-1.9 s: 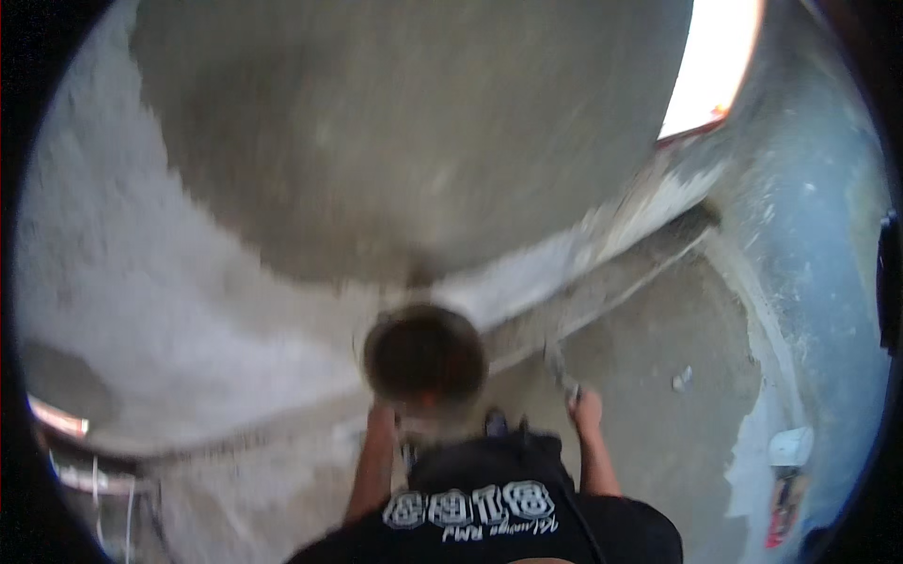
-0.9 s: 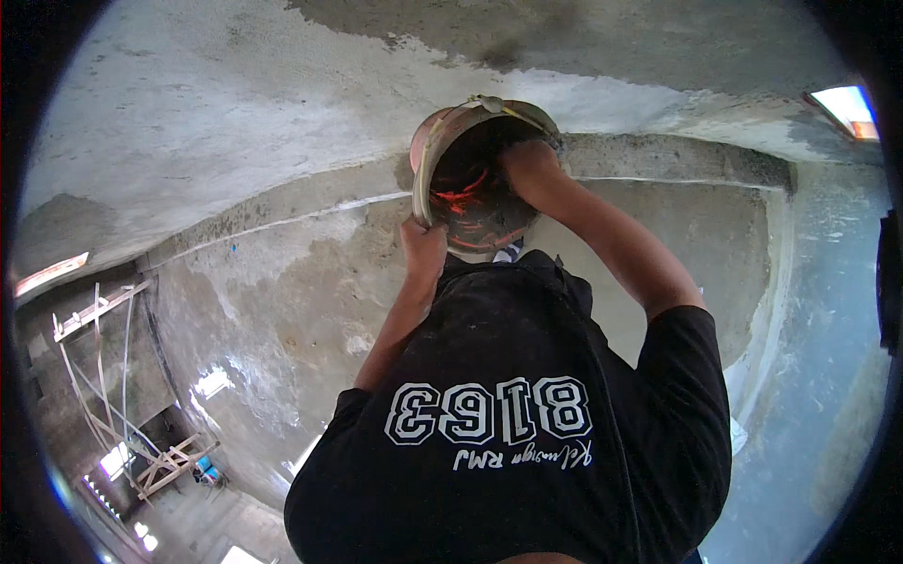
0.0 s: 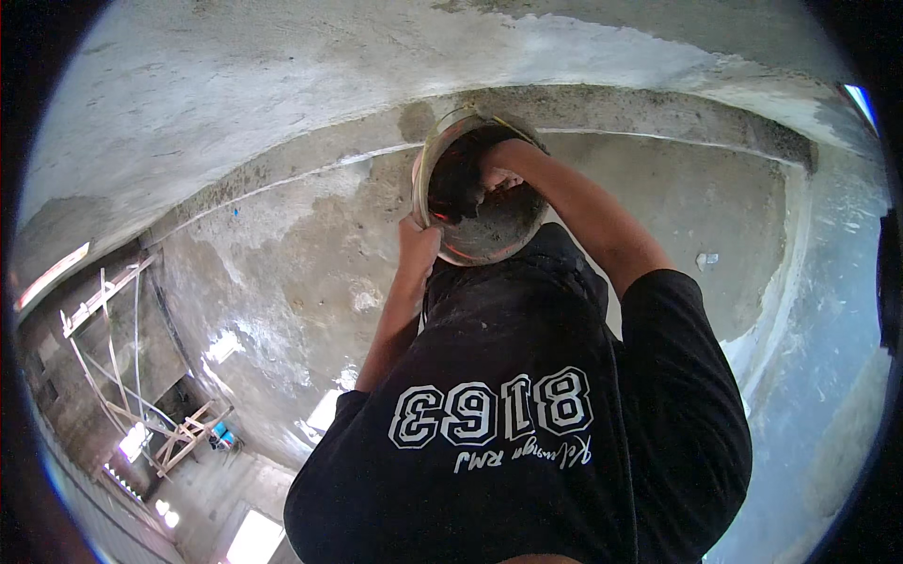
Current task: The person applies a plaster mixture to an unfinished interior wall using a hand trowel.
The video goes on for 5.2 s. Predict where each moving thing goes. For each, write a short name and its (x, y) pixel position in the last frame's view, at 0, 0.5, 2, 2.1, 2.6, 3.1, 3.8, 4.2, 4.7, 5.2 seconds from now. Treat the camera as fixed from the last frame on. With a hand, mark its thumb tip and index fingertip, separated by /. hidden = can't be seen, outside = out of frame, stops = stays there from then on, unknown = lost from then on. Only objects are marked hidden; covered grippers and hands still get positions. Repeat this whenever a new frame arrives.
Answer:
cement-stained orange bucket: (480, 189) (443, 177) (368, 209) (367, 211) (358, 227) (342, 219) (347, 232) (343, 232) (346, 230) (349, 225)
hand trowel: (473, 190) (431, 163) (431, 12) (429, 9) (439, 15) (456, 35) (442, 12) (457, 41) (436, 49) (426, 47)
left hand: (439, 229)/(442, 207) (407, 230)/(410, 215) (387, 268)/(376, 263) (378, 269)/(371, 264) (362, 284)/(358, 276) (345, 276)/(341, 267) (350, 291)/(345, 284) (347, 289)/(342, 282) (347, 286)/(341, 280) (348, 281)/(343, 275)
right hand: (492, 189)/(500, 188) (468, 171)/(485, 178) (456, 52)/(473, 48) (454, 47)/(470, 44) (451, 50)/(465, 49) (463, 63)/(475, 66) (453, 44)/(465, 44) (460, 70)/(471, 72) (452, 74)/(465, 74) (440, 73)/(452, 73)

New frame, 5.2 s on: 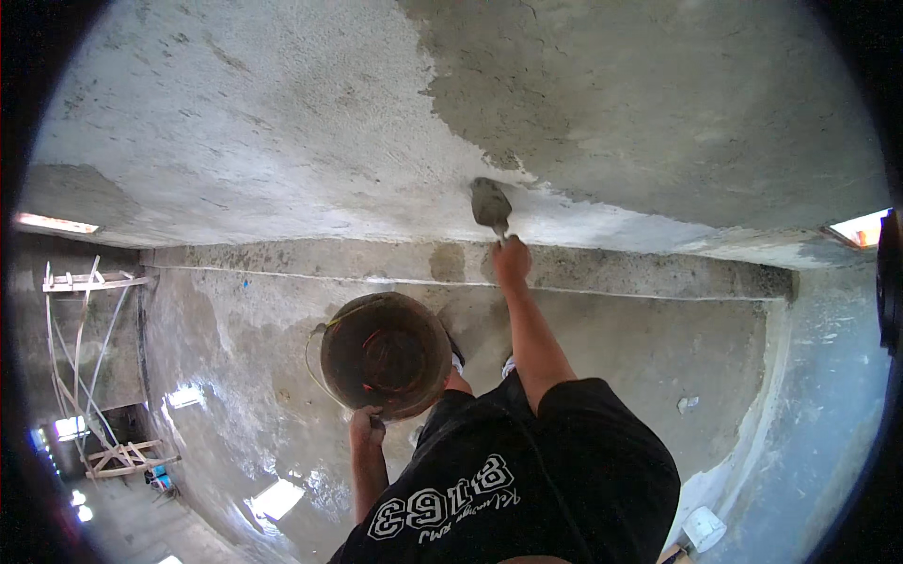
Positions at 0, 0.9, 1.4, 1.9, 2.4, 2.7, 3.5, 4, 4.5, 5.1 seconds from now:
cement-stained orange bucket: (385, 355) (392, 352) (392, 349) (384, 318) (352, 312) stops
hand trowel: (492, 209) (524, 181) (514, 180) (517, 198) (501, 192) (514, 183) (506, 204) (518, 203) (511, 203) (499, 201)
left hand: (375, 406)/(370, 399) (378, 404)/(374, 394) (379, 399)/(376, 390) (358, 367)/(358, 362) (324, 355)/(326, 345) (316, 351)/(317, 341) (320, 342)/(322, 330) stops
right hand: (499, 237)/(509, 240) (524, 212)/(534, 215) (511, 216)/(522, 218) (513, 232)/(521, 235) (490, 217)/(494, 224) (504, 210)/(506, 218) (495, 228)/(496, 237) (503, 227)/(505, 235) (497, 227)/(498, 235) (486, 223)/(489, 231)

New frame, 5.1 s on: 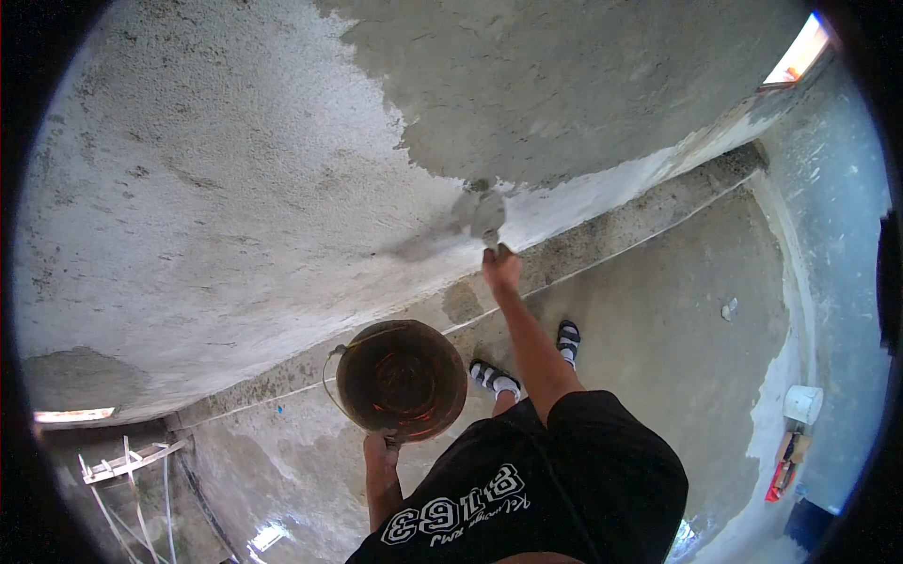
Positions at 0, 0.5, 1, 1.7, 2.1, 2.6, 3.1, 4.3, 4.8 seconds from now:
hand trowel: (488, 221) (504, 227) (510, 224) (500, 199) (513, 222) (477, 208) (474, 209) (462, 218) (451, 226)
right hand: (487, 247)/(493, 253) (503, 251)/(507, 257) (505, 247)/(510, 252) (500, 227)/(506, 233) (511, 246)/(516, 250) (482, 234)/(488, 239) (490, 238)/(499, 238) (471, 244)/(479, 246) (470, 252)/(479, 252)

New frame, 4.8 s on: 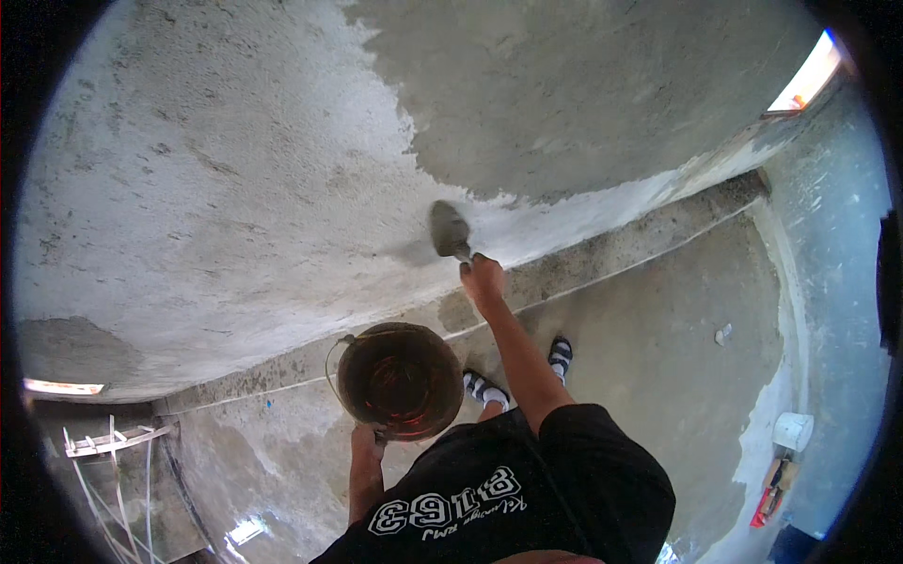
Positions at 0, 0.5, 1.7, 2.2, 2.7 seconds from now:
hand trowel: (451, 234) (439, 213) (464, 221) (503, 201) (501, 234)
left hand: (380, 424)/(374, 417) (373, 413)/(368, 408) (371, 407)/(367, 404) (371, 417)/(366, 413) (367, 432)/(362, 427)
right hand: (468, 260)/(477, 261) (455, 239)/(465, 241) (481, 250)/(490, 248) (506, 231)/(512, 234) (499, 260)/(504, 262)

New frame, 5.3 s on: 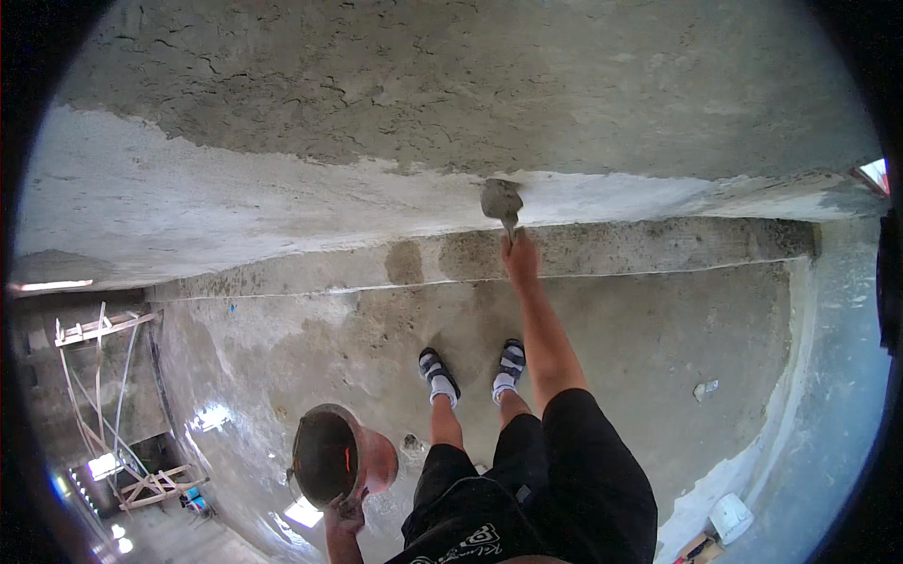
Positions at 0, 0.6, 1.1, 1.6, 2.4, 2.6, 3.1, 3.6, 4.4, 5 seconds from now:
cement-stained orange bucket: (341, 457) (366, 425) (372, 388) (415, 353) (412, 376) (440, 387) (456, 412) (353, 396) (241, 420) (256, 441)
hand trowel: (502, 204) (510, 208) (600, 465) (590, 396) (501, 432) (522, 444) (520, 474) (442, 459) (448, 441) (305, 477)
left hand: (340, 494)/(355, 486) (361, 473)/(366, 468) (361, 435)/(359, 432) (380, 390)/(375, 392) (318, 382)/(329, 387) (291, 369)/(295, 371) (277, 351)/(277, 364) (287, 346)/(298, 338) (215, 402)/(214, 393) (210, 420)/(208, 407)
right hand: (505, 234)/(516, 237) (514, 246)/(521, 250) (591, 477)/(596, 470) (579, 414)/(571, 415) (457, 429)/(457, 431) (476, 440)/(476, 441) (481, 463)/(483, 462) (401, 465)/(410, 456) (460, 497)/(475, 488) (343, 510)/(337, 495)

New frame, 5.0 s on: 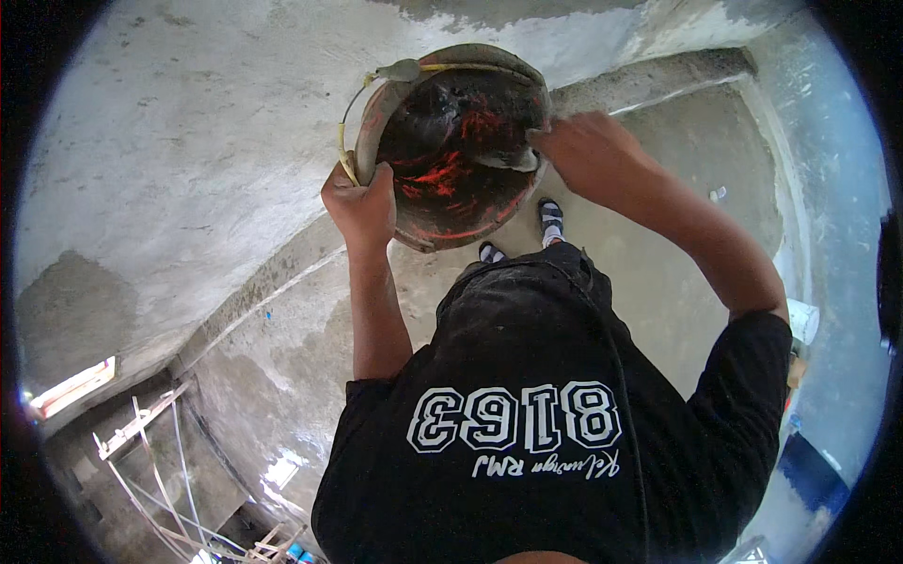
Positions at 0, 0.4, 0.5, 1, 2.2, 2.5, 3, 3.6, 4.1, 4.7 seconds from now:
cement-stained orange bucket: (451, 147) (464, 149) (468, 148) (450, 139) (427, 147) (438, 142) (436, 209) (428, 195) (429, 215) (433, 211)
hand trowel: (511, 159) (480, 106) (477, 111) (461, 163) (487, 149) (493, 103) (462, 34) (452, 44) stops
left hand: (385, 163)/(378, 156) (407, 162)/(399, 157) (411, 158)/(404, 150) (413, 145)/(411, 151) (367, 141)/(374, 166) (378, 150)/(380, 158) (386, 230)/(387, 236) (376, 228)/(377, 233) (382, 243)/(380, 250) (385, 238)/(390, 247)
right hand: (562, 155)/(550, 141) (537, 136)/(536, 125) (529, 146)/(529, 136) (476, 164)/(470, 154) (542, 170)/(549, 166) (535, 129)/(545, 124) (490, 57)/(502, 57) (480, 61)/(491, 58) (473, 58)/(486, 60) (473, 56)/(486, 56)

